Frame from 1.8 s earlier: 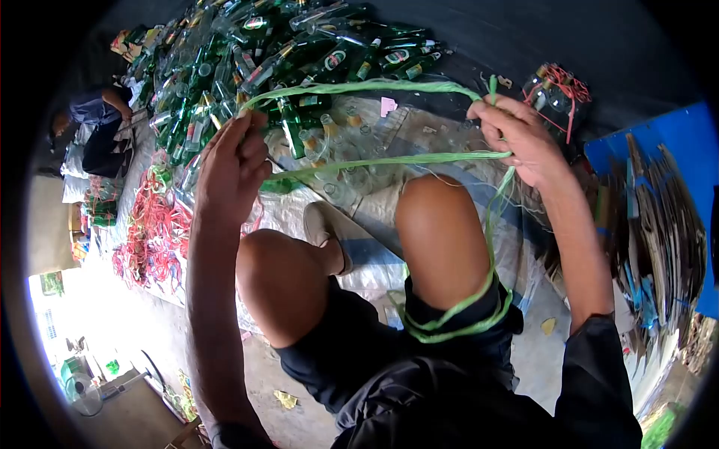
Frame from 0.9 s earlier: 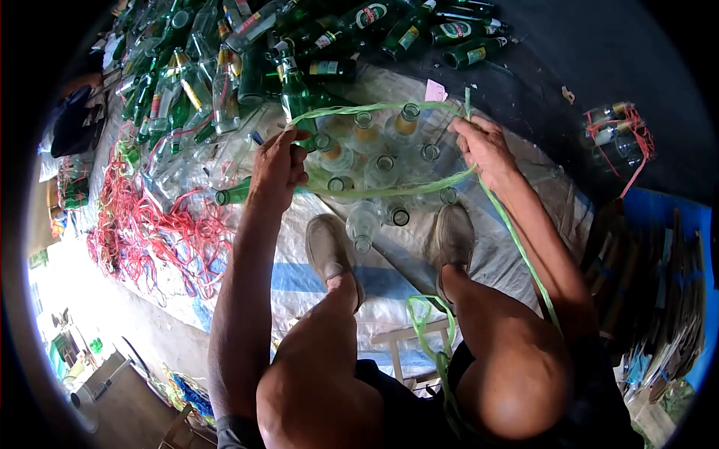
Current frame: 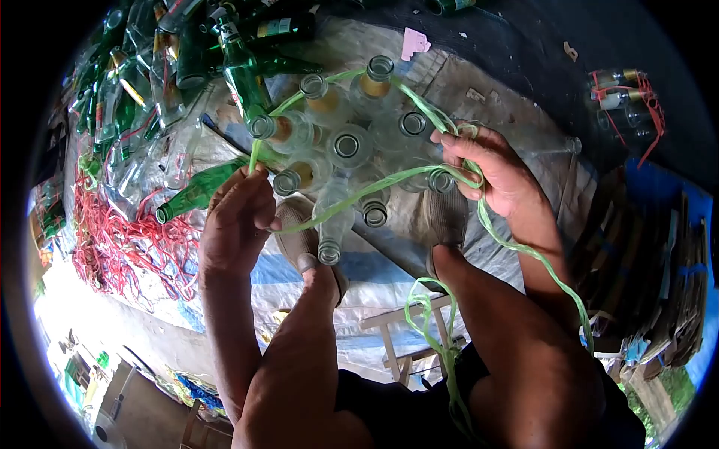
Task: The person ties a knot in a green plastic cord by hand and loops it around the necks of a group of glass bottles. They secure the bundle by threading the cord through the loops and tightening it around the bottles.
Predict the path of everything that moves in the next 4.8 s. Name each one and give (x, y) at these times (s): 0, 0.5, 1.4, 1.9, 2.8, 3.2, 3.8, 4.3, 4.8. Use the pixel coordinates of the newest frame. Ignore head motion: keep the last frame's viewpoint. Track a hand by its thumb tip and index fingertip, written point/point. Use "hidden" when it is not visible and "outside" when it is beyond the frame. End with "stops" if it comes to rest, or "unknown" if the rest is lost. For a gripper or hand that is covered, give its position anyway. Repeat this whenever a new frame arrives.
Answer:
green plastic cord: (449, 171) (459, 215) (446, 155) (445, 136) (435, 143) (438, 147) stops
left hand: (253, 172)/(263, 176) (255, 204)/(274, 195) (304, 226)/(310, 226) (288, 193)/(294, 191) (260, 142)/(264, 132) (263, 139)/(269, 133) (263, 143)/(269, 137) (263, 135)/(270, 129) (264, 132)/(270, 126)
right hand: (446, 140)/(447, 146) (463, 161)/(447, 152) (442, 175)/(437, 167) (432, 152)/(429, 146) (409, 96)/(405, 105) (401, 99)/(403, 108) (402, 100)/(405, 100) (401, 86)/(396, 83) (393, 73)/(388, 80)

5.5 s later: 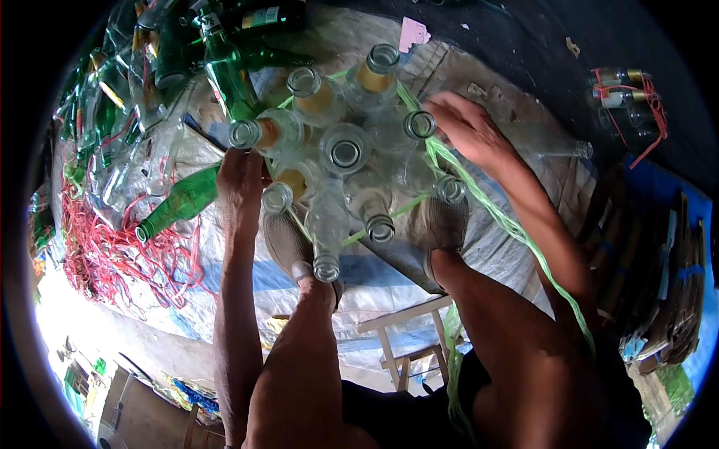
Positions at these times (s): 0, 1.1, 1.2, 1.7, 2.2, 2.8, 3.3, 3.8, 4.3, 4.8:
green plastic cord: (449, 161) (541, 243) (564, 261) (591, 239) (531, 235) (432, 145) (428, 143) (434, 149) stops
left hand: (258, 154)/(257, 145) (269, 176)/(279, 171) (269, 175)/(280, 171) (271, 172)/(282, 175) (273, 173)/(283, 170) (299, 221)/(309, 213) (301, 225)/(314, 216) (299, 222)/(306, 226) (300, 227)/(308, 231) (303, 236)/(312, 239)
right hand: (427, 107)/(427, 114) (637, 413)/(625, 380) (658, 420)/(661, 383) unknown

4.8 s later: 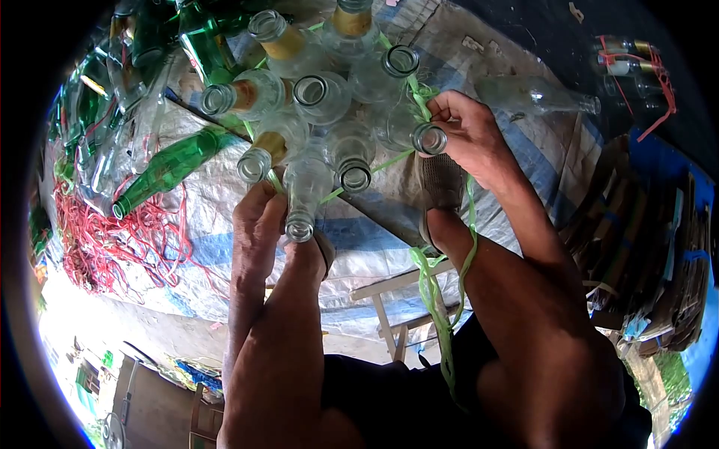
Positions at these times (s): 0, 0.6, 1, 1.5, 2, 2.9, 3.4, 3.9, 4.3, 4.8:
green plastic cord: (422, 101) (414, 94) (413, 94) (469, 215) (471, 216) (467, 155) (461, 152) (460, 150) (460, 157) (471, 165)
left hand: (281, 196)/(291, 198) (291, 196)/(292, 194) (274, 177)/(282, 180) (282, 167)/(281, 166) (284, 173)/(280, 164) (222, 108)/(231, 93) (226, 101)/(229, 92) (236, 94)/(236, 93) (239, 108)/(245, 104) (264, 138)/(261, 123)
right hand: (424, 125)/(425, 118) (415, 136)/(419, 121) (418, 122)/(417, 118) (407, 132)/(413, 112) (410, 124)/(409, 115) (374, 14)/(365, 21) (355, 16)/(357, 19) (354, 29)/(353, 26) (376, 33)/(368, 33) (372, 55)/(376, 56)

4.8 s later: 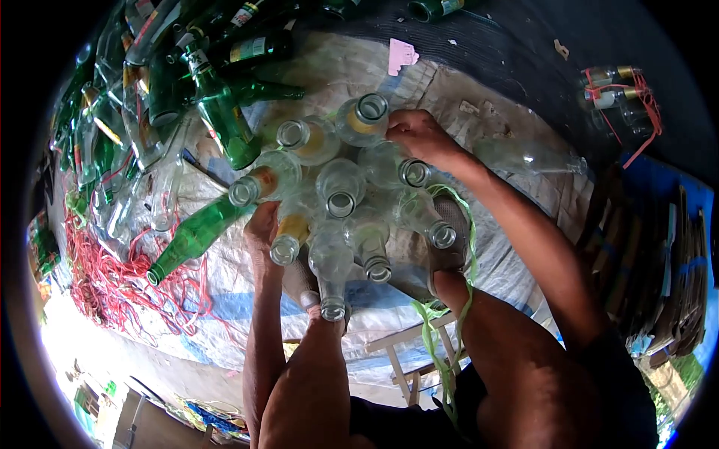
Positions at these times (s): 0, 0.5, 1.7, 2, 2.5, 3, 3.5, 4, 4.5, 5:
green plastic cord: (472, 233) (477, 250) (480, 271) (423, 180) (415, 177) (417, 174) (426, 182) (430, 199) (435, 205) (443, 214)
left hand: (286, 214)/(282, 198) (300, 243)/(295, 230) (304, 261)/(310, 253) (307, 265)/(309, 254) (299, 264)/(304, 255) (298, 261)/(299, 252) (312, 254)/(312, 247) (298, 236)/(300, 227) (304, 234)/(304, 221) (299, 234)/(299, 230)
right hand: (380, 135)/(383, 134) (407, 160)/(403, 160) (416, 185)/(415, 183) (420, 202)/(412, 186) (420, 206)/(424, 197) (438, 212)/(441, 209) (435, 212)/(438, 211) (443, 232)/(444, 224) (450, 226)/(453, 227) (467, 233)/(474, 228)

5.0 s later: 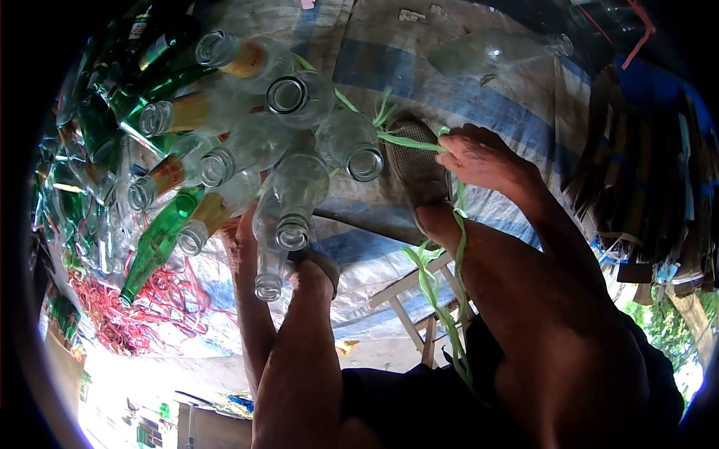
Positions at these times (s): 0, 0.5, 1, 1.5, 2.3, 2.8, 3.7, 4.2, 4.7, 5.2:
green plastic cord: (399, 139) (406, 169) (408, 182) (417, 284) (412, 287) (414, 286) (436, 197) stops
clear glass bottle: (299, 191) (299, 191) (299, 191) (299, 191) (297, 207) (304, 222) (307, 229) stops
clear bottle with yellow label: (210, 213) (210, 213) (210, 213) (210, 213) (210, 213) (210, 213) (210, 213) (216, 219) (220, 223) (222, 222)
left hand: (253, 206)/(255, 201) (266, 223)/(247, 200) (267, 218)/(254, 199) (267, 241)/(263, 232) (281, 247)/(259, 222) (281, 244)/(258, 218) (191, 255)/(177, 240) (215, 236)/(185, 208) (221, 238)/(193, 211) (222, 236)/(189, 212)
right hand: (442, 156)/(450, 149) (382, 135)/(387, 125) (383, 137)/(377, 131) (340, 259)/(277, 242) (327, 235)/(279, 224) (338, 253)/(292, 237) (158, 135)/(116, 128) (160, 133)/(144, 116) (154, 140)/(129, 130) (159, 155)/(111, 133)

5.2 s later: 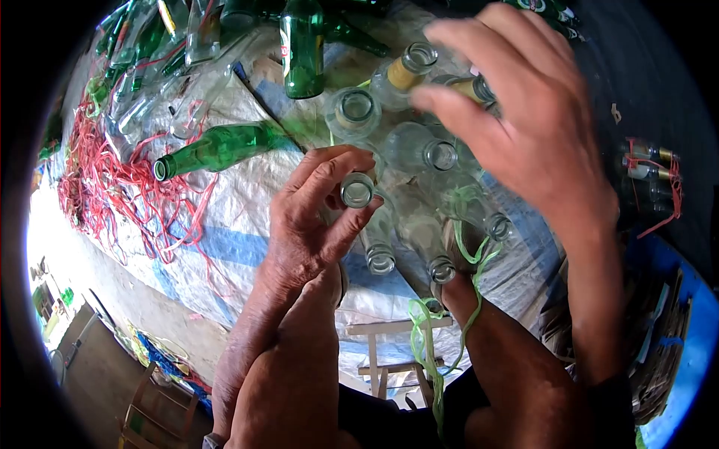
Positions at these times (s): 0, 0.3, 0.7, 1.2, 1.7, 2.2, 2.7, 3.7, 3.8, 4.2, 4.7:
clear glass bottle: (563, 197) (563, 197) (563, 197) (563, 197) (572, 195) (604, 221) (573, 264) (446, 218) (430, 207) (411, 200) (406, 198)
clear glass bottle: (418, 149) (407, 152) (406, 138) (414, 134) stops
right hand: (441, 110)/(447, 52) (442, 177)/(435, 139) (439, 163)/(433, 129) (467, 171)/(471, 118) (600, 206)/(608, 207) (674, 257)/(674, 254) (664, 377)/(669, 338) (452, 237)/(475, 211) (435, 229)/(459, 211) (418, 225)/(438, 211) (419, 222)/(433, 206)

